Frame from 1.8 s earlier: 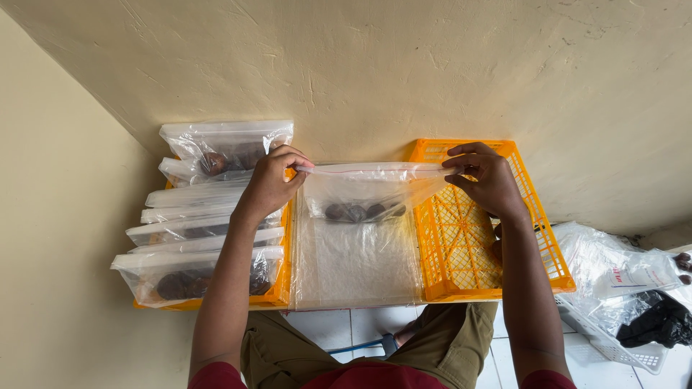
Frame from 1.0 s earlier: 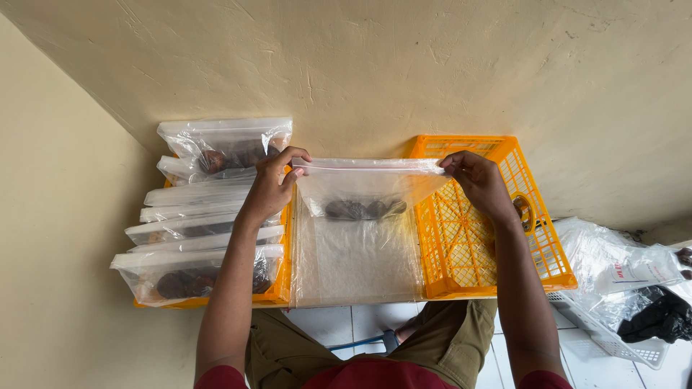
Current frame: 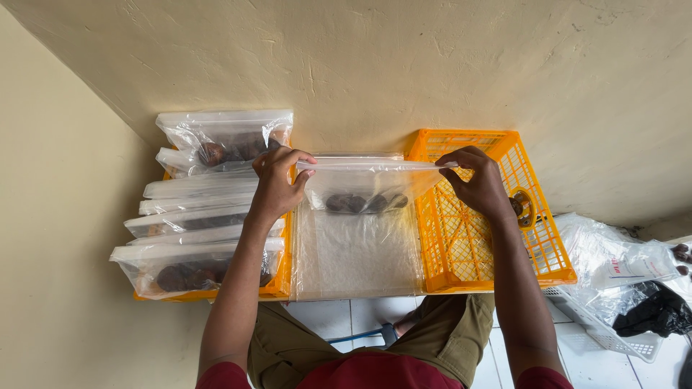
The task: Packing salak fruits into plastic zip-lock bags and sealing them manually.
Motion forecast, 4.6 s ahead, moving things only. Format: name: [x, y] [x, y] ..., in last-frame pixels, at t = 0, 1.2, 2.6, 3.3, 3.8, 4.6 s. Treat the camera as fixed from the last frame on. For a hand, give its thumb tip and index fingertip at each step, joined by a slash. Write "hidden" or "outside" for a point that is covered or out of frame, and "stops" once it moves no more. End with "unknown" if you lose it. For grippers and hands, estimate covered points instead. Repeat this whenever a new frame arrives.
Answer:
clear zip-lock bag of salak fruits: [365, 188] [365, 192] [366, 195] [367, 199] stops
left hand: [310, 174]/[313, 162] [312, 180]/[313, 172] [308, 179]/[320, 165] [317, 187]/[318, 188] [329, 193]/[330, 190] [329, 199]/[336, 193]
right hand: [442, 170]/[437, 160] [433, 179]/[428, 169] [435, 179]/[427, 168] [422, 185]/[417, 183] [409, 204]/[406, 188] [411, 192]/[398, 181]

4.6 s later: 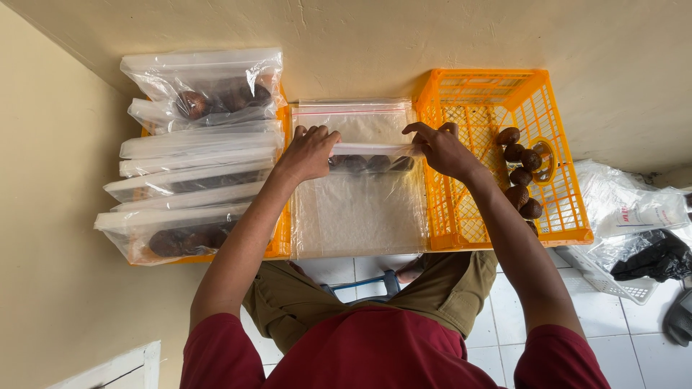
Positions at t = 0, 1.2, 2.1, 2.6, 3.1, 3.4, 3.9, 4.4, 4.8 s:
clear zip-lock bag of salak fruits: [368, 159] [312, 74] [212, 91] [210, 92] [204, 93] stops
left hand: [327, 155]/[334, 147] [218, 53]/[256, 41] [140, 75]/[156, 51] [206, 72]/[198, 48] [275, 86]/[259, 40] [371, 120]/[370, 93] [361, 121]/[355, 108] [353, 141]/[368, 119] [328, 137]/[325, 139]
right hand: [419, 146]/[405, 133] [398, 33]/[397, 37] [263, 51]/[265, 53] [264, 51]/[259, 52] [317, 77]/[314, 67] [390, 122]/[386, 104] [394, 118]/[391, 114] [392, 117]/[393, 117] [423, 120]/[425, 121]

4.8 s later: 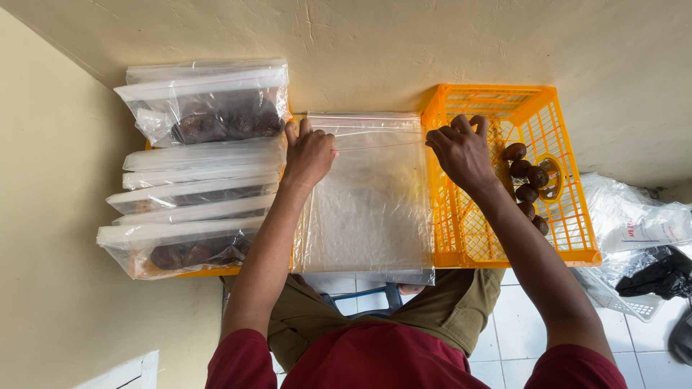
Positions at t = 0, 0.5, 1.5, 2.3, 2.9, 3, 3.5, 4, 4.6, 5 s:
empty clear zip-lock bag: [365, 203] [367, 190] [373, 178] [371, 168] [371, 161] stops
left hand: [332, 153]/[329, 155] [330, 146]/[320, 150] [313, 152]/[318, 145] [311, 163]/[321, 141] [312, 163]/[320, 140] [315, 167]/[322, 142] [318, 169]/[321, 139] [297, 172]/[301, 143] [306, 146]/[301, 135] [312, 158]/[311, 143]
right hand: [429, 140]/[432, 141] [438, 136]/[443, 143] [451, 152]/[435, 148] [441, 160]/[439, 137] [440, 163]/[440, 139] [439, 166]/[439, 140] [447, 165]/[444, 136] [469, 171]/[467, 142] [448, 176]/[450, 167] [456, 159]/[440, 161]

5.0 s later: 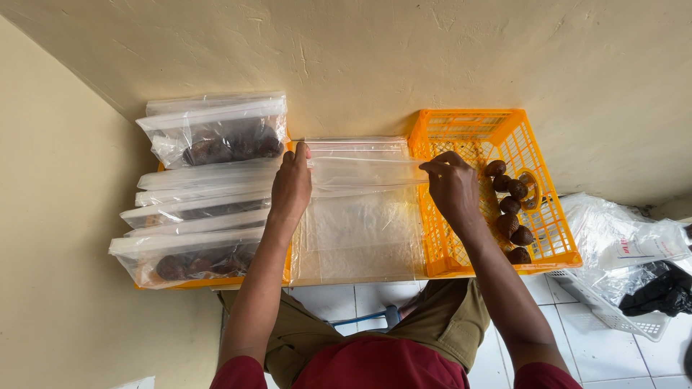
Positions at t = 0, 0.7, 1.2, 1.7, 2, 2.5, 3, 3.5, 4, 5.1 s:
left hand: [307, 171]/[306, 158] [315, 178]/[319, 169] [317, 186]/[323, 169] [322, 196]/[323, 165] [300, 188]/[290, 169] [315, 191]/[315, 164] [298, 168]/[294, 161] [311, 181]/[318, 181] [322, 189]/[322, 166] [323, 182]/[314, 166]
right hand: [435, 168]/[421, 170] [427, 171]/[417, 160] [422, 179]/[415, 157] [427, 186]/[425, 162] [449, 186]/[451, 164] [441, 171]/[444, 162] [430, 178]/[416, 181] [445, 165]/[432, 158] [432, 178]/[425, 158] [445, 167]/[458, 154]

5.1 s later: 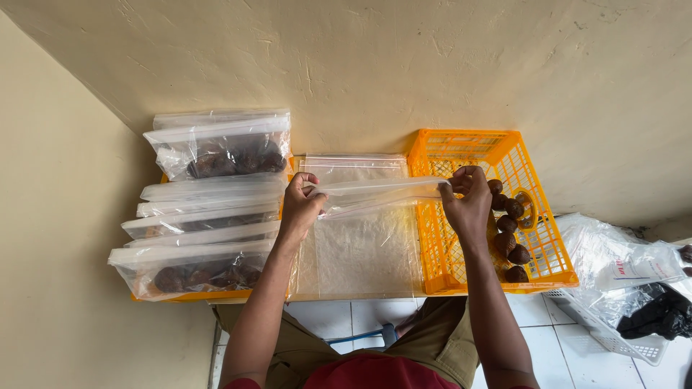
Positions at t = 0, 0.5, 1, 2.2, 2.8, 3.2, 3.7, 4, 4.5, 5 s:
left hand: [325, 197]/[316, 182] [315, 184]/[316, 172] [313, 195]/[321, 186] [321, 208]/[314, 188] [315, 184]/[311, 182] [327, 202]/[337, 198] [318, 198]/[327, 190] [312, 206]/[324, 185] [311, 205]/[307, 177] [320, 212]/[312, 184]
right hand: [445, 185]/[457, 173] [428, 190]/[423, 181] [422, 192]/[424, 170] [436, 199]/[443, 178] [442, 187]/[443, 177] [454, 179]/[432, 182] [438, 185]/[422, 180] [427, 198]/[422, 177] [443, 210]/[454, 191] [437, 203]/[435, 179]

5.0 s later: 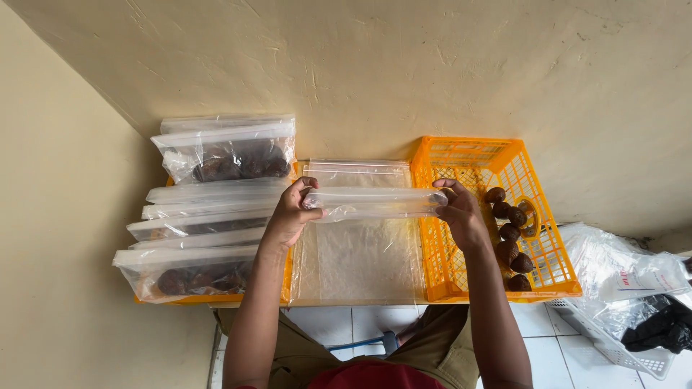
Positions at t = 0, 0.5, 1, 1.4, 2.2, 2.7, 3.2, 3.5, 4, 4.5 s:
left hand: [324, 216]/[316, 188] [307, 188]/[308, 179] [313, 202]/[322, 189] [328, 209]/[335, 208] [322, 208]/[325, 192] [312, 216]/[305, 198] [328, 214]/[325, 187] [324, 200]/[318, 194] [336, 215]/[348, 196] [319, 201]/[326, 195]
right hand: [440, 209]/[438, 185] [422, 209]/[415, 199] [436, 201]/[422, 192] [432, 211]/[429, 189] [423, 219]/[419, 190] [451, 218]/[459, 198] [437, 201]/[441, 182] [433, 190]/[437, 190] [438, 192]/[436, 183] [434, 210]/[424, 187]

